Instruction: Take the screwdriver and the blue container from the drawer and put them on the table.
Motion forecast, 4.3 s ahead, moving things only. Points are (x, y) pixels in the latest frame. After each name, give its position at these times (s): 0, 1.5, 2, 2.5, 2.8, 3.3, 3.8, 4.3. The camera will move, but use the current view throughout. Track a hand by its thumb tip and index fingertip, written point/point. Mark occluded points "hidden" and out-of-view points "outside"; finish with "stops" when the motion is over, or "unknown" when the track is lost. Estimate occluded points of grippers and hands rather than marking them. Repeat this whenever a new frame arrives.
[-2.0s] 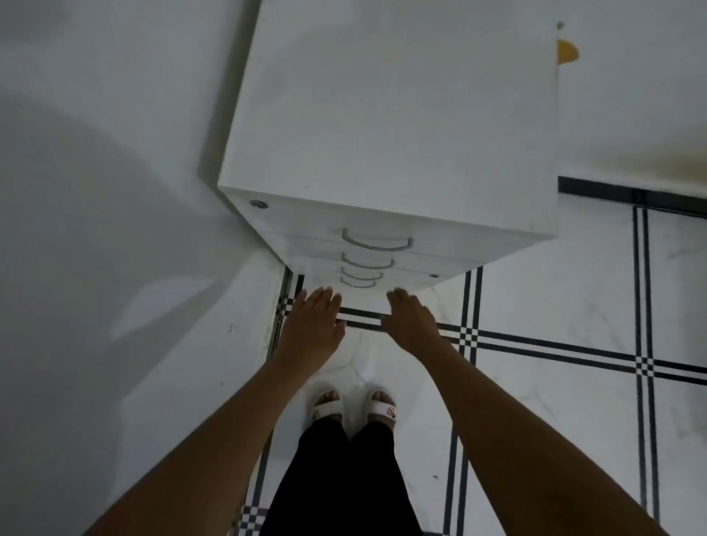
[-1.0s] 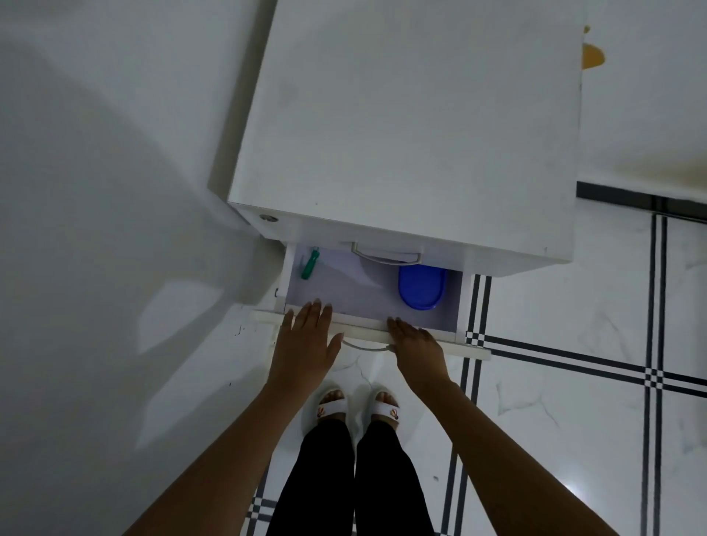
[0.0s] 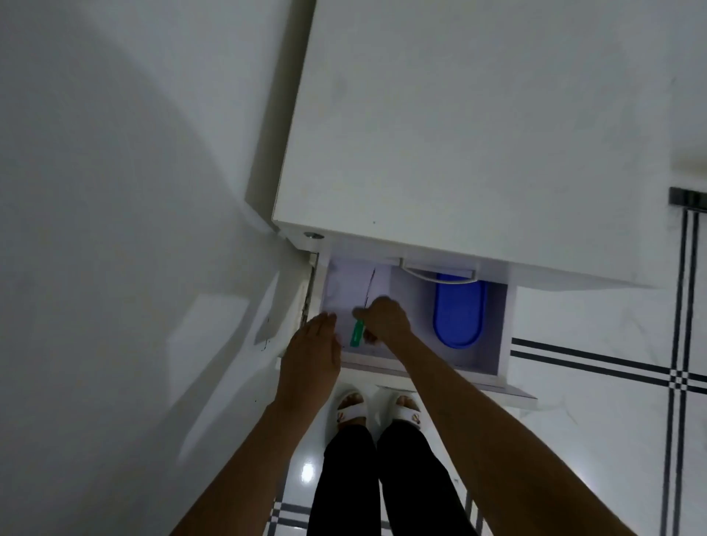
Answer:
white cabinet drawer: (411, 326) (410, 338) (413, 307) (416, 281) (415, 277) (410, 278) (410, 278) hidden
green-handled screwdriver: (363, 313) (376, 374) (371, 436) (383, 420) (379, 421) outside hidden hidden
oval container with blue lid: (458, 309) (406, 353) (394, 375) (403, 363) (399, 367) (534, 456) outside outside
left hand: (335, 330)/(333, 316) (396, 348)/(379, 346) (381, 374)/(378, 374) (388, 360)/(383, 360) (386, 365)/(377, 362) (548, 459)/(502, 449) outside unknown
right hand: (353, 311)/(365, 322) (471, 396)/(454, 412) (475, 336)/(488, 342) (498, 294)/(506, 293) (505, 299)/(516, 290) (593, 449)/(543, 426) outside unknown

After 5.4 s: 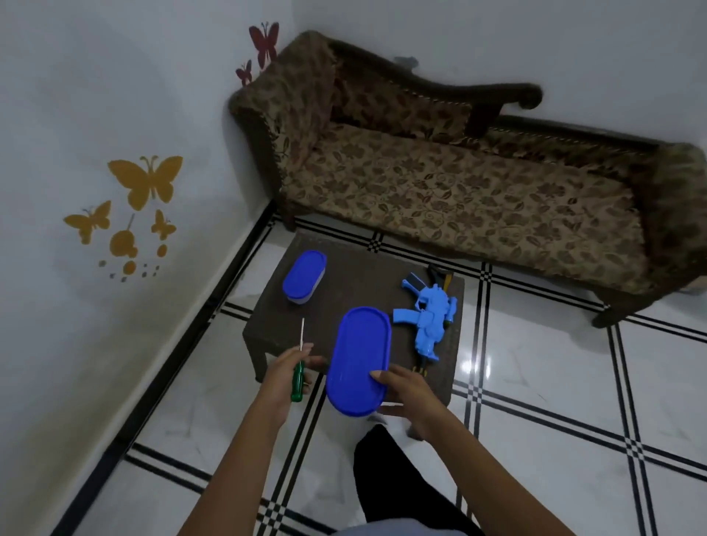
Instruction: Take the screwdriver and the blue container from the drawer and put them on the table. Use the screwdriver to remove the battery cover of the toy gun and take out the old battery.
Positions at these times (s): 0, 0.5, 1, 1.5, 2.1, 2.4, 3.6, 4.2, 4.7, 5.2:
green-handled screwdriver: (299, 362) (309, 288) (307, 282) (319, 284) (377, 301) (372, 305) stops
oval container with blue lid: (359, 360) (352, 294) (340, 285) (347, 290) stops
left hand: (311, 347)/(318, 346) (313, 282)/(317, 281) (310, 275)/(313, 276) (323, 279)/(325, 279) (344, 284)/(346, 288) (334, 289)/(335, 293) (502, 249)/(477, 261) (475, 167)/(449, 191) (457, 196)/(445, 212) (447, 244)/(442, 264)
right hand: (370, 371)/(367, 367) (356, 304)/(356, 303) (341, 294)/(344, 290) (354, 293)/(360, 293) (373, 302)/(381, 308) (372, 307)/(378, 310) (518, 259)/(505, 265) (482, 175)/(463, 178) (446, 182)/(426, 187) (421, 215)/(403, 230)

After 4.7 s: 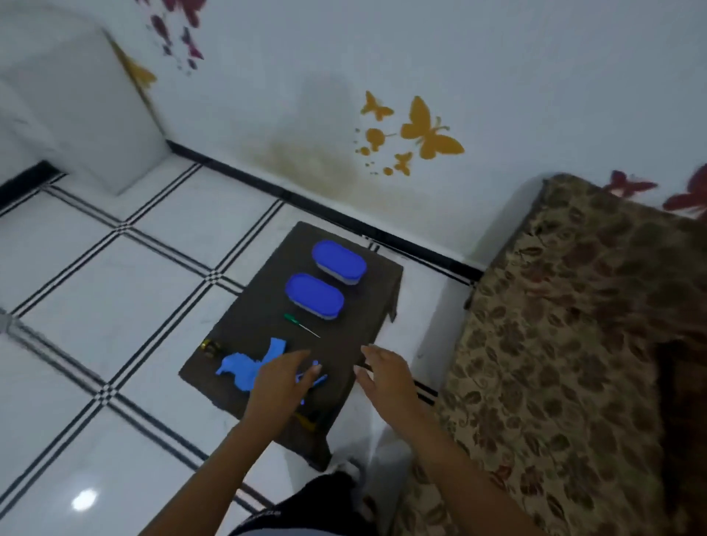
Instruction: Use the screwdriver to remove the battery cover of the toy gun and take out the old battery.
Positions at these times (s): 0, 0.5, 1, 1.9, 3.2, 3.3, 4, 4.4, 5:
green-handled screwdriver: (300, 325) (300, 325) (300, 325) (329, 339) (321, 353) (321, 353) (319, 357) (328, 365) (328, 366)
left hand: (318, 364)/(306, 350) (269, 348)/(251, 341) (311, 367)/(298, 378) (317, 378)/(296, 370) (340, 375)/(291, 368) (340, 374)/(291, 368) (340, 377)/(290, 368) (332, 371)/(291, 369) (332, 372)/(290, 369)
right hand: (356, 363)/(362, 342) (315, 323)/(311, 308) (313, 336)/(306, 330) (319, 339)/(304, 323) (315, 349)/(300, 340) (314, 348)/(299, 339) (312, 353)/(296, 345) (314, 358)/(306, 349) (314, 359)/(301, 353)

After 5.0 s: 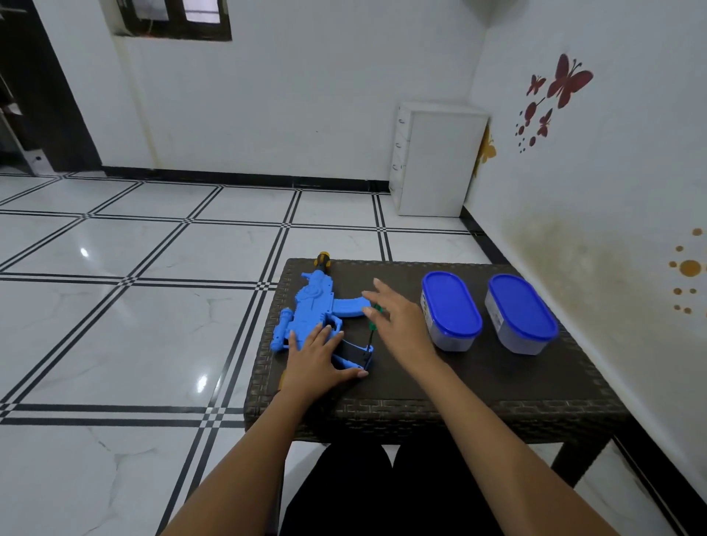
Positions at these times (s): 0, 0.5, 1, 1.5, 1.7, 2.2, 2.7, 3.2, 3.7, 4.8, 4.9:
right hand: (367, 304)/(363, 289) (376, 299)/(370, 283) (373, 297)/(374, 275) (376, 299)/(374, 287) (376, 295)/(377, 285) (380, 295)/(381, 278) (381, 294)/(376, 280) (378, 294)/(375, 286) (379, 292)/(378, 284) (381, 291)/(374, 280) (375, 291)/(374, 286)

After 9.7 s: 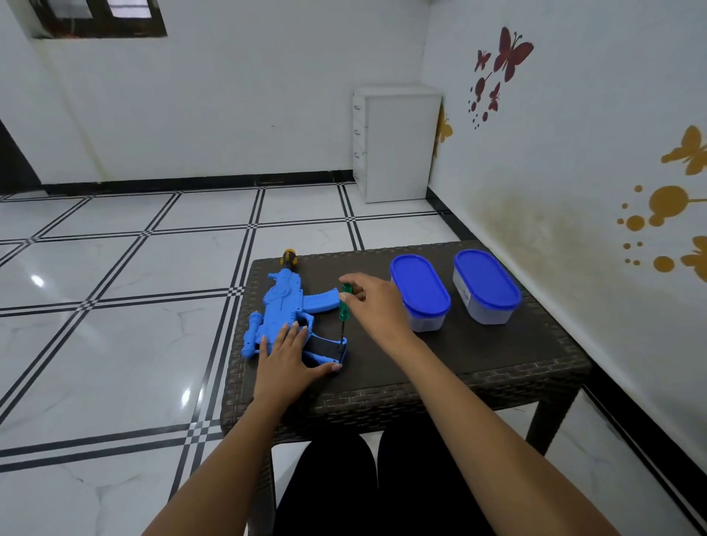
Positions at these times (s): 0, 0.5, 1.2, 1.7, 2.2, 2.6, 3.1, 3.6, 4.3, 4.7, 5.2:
green-handled screwdriver: (344, 319) (368, 291) (386, 303) (398, 310) (390, 303) (378, 311) (375, 319) stops
blue toy gun: (282, 311) (282, 311) (286, 316) (318, 255) (337, 250) (237, 299) (256, 315) (263, 312) (280, 312) (277, 307) (277, 307)
tiny metal screw: hidden hidden hidden hidden (326, 327) (326, 327) (327, 330) (336, 322) (348, 312) stops
left hand: (339, 360)/(305, 321) (341, 364)/(305, 319) (298, 358)/(244, 322) (294, 304)/(305, 243) (310, 306)/(327, 254) (261, 337)/(209, 302) (269, 357)/(231, 318) (286, 353)/(244, 319) (293, 355)/(252, 318) (321, 353)/(292, 314) (319, 353)/(292, 313)
right hand: (343, 291)/(342, 271) (372, 268)/(373, 253) (387, 288)/(388, 274) (396, 301)/(394, 286) (386, 299)/(385, 285) (384, 317)/(388, 317) (330, 337)/(328, 328) (350, 309)/(350, 309) (321, 335)/(338, 333) (317, 335)/(338, 336) (327, 334)/(337, 329)

